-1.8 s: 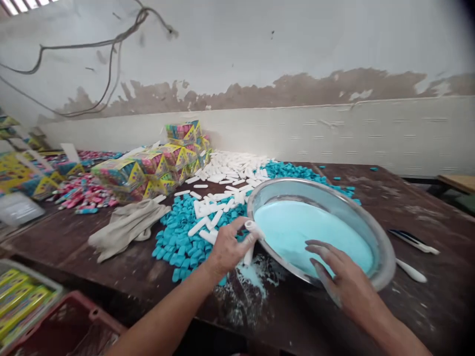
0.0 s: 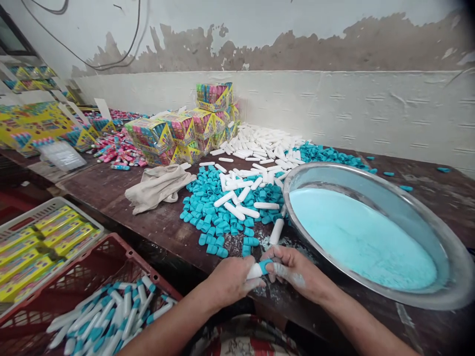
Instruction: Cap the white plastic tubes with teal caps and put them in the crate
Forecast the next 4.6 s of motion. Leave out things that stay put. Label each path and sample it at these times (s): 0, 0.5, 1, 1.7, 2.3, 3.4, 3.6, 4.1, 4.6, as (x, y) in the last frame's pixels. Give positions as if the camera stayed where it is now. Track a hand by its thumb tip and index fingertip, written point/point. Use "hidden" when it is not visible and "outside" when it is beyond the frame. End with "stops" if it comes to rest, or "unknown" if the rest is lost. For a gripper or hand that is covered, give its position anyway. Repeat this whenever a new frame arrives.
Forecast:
white plastic tube: (255, 271) (260, 273) (260, 271) (213, 264) (212, 262) (231, 257) (235, 267) (235, 278) hidden
teal plastic tip: (266, 266) (268, 269) (269, 271) (222, 256) (219, 254) (232, 247) (246, 264) (242, 276) hidden
teal plastic cap: hidden hidden hidden hidden (243, 253) (256, 254) (265, 261) (247, 276) hidden
left hand: (262, 284)/(252, 276) (253, 275)/(255, 270) (255, 276)/(256, 271) (222, 261)/(219, 262) (223, 258)/(222, 261) (249, 256)/(244, 261) (237, 268)/(238, 269) (230, 279)/(234, 275) (151, 297)/(150, 281)
right hand: (265, 266)/(267, 271) (269, 268)/(273, 270) (267, 270)/(273, 276) (255, 245)/(252, 239) (248, 259)/(245, 259) (258, 257)/(256, 256) (266, 261)/(267, 264) (241, 275)/(247, 279) (291, 249)/(271, 238)

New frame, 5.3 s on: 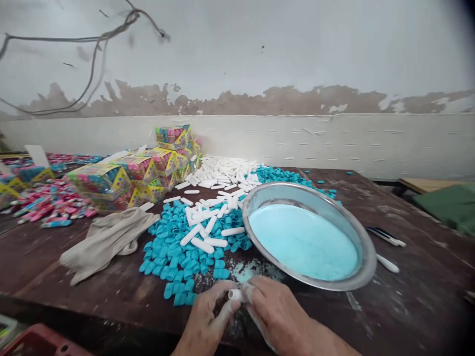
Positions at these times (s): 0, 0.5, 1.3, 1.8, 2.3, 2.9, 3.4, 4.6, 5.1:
white plastic tube: (237, 295) hidden hidden (289, 245) (282, 240) (299, 240) (307, 236) (201, 288) (195, 286)
left hand: (239, 300)/(241, 291) (222, 305)/(221, 292) stops
right hand: (251, 300)/(244, 299) (297, 248)/(298, 256) (294, 248)/(292, 257) (296, 247)/(291, 252) (291, 247)/(284, 248) (316, 252)/(299, 231) (306, 250)/(303, 249) (244, 277)/(240, 285) (227, 281)/(224, 277)

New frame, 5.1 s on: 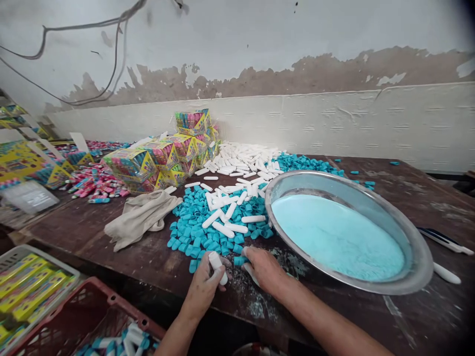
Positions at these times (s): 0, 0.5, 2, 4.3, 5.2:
white plastic tube: (217, 267) (249, 275) (276, 301) hidden hidden
white plastic tube: hidden hidden hidden (280, 290) (318, 238)
teal plastic tip: (240, 260) (263, 282) (288, 298) hidden hidden
left hand: (226, 263)/(225, 262) (258, 275)/(253, 274) (280, 311)/(273, 314) (258, 281)/(265, 281) (245, 288)/(248, 276)
right hand: (247, 266)/(243, 262) (266, 282)/(265, 295) (299, 305)/(297, 310) (344, 313)/(328, 287) (328, 235)/(324, 242)

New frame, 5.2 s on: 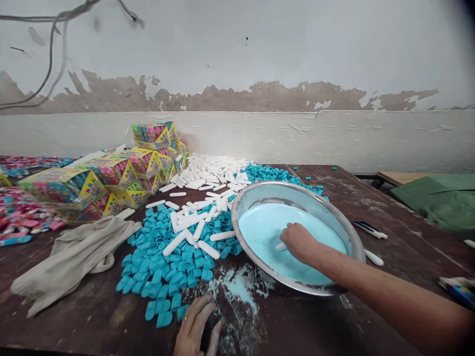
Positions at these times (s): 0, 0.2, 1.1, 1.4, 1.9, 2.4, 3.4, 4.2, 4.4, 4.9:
white plastic tube: (282, 246) (281, 246) (275, 244) (280, 244) (290, 242) (291, 237) (185, 264) (151, 317) (153, 317) (194, 317)
left hand: (213, 321)/(216, 305) (212, 319)/(215, 306) (213, 318)/(215, 305) (211, 317)/(215, 305) (267, 259)/(267, 243) (291, 242)/(292, 241) (191, 260)/(194, 258) (155, 307)/(158, 305) (156, 307)/(162, 304) (196, 308)/(204, 296)
right hand: (290, 242)/(288, 249) (275, 251)/(271, 256) (285, 252)/(283, 251) (273, 253)/(275, 256) (298, 250)/(294, 252) (306, 251)/(288, 232) (286, 304)/(273, 293) (197, 272)/(196, 269) (195, 275)/(193, 272) (215, 303)/(204, 302)

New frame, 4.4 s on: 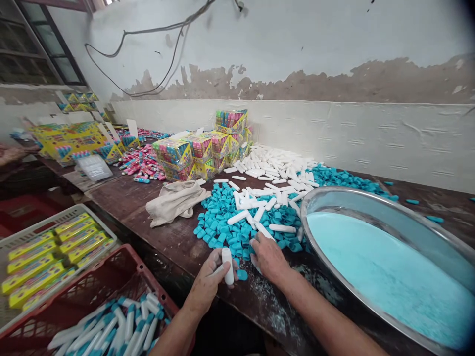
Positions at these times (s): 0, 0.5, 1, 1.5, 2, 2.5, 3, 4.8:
white plastic tube: (228, 266) (259, 284) (267, 289) (272, 302) (274, 305) (237, 278) (251, 267) hidden
teal plastic tip: hidden (272, 279) (277, 280) (287, 298) (285, 305) (246, 273) (256, 258) hidden
left hand: (232, 259)/(233, 260) (264, 278)/(267, 273) (271, 285)/(273, 283) (281, 314)/(268, 314) (268, 308)/(268, 302) (247, 283)/(242, 279) (265, 272)/(261, 274) (164, 302)/(164, 289)
right hand: (254, 252)/(252, 248) (276, 283)/(267, 277) (285, 283)/(274, 278) (290, 298)/(287, 303) (287, 308)/(291, 307) (272, 264)/(268, 265) (271, 274)/(262, 265) unknown

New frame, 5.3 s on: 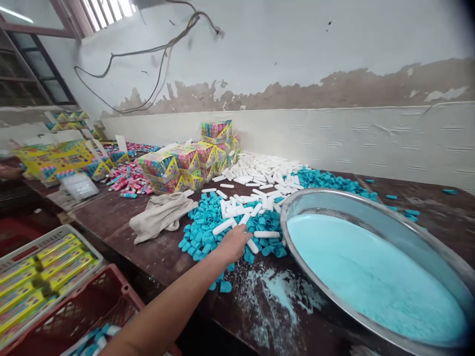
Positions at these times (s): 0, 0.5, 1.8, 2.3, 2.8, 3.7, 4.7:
white plastic tube: (251, 244) (297, 340) hidden hidden hidden (324, 271) (348, 271)
left hand: (242, 242)/(252, 240) (295, 340)/(295, 350) (253, 313)/(256, 298) stops

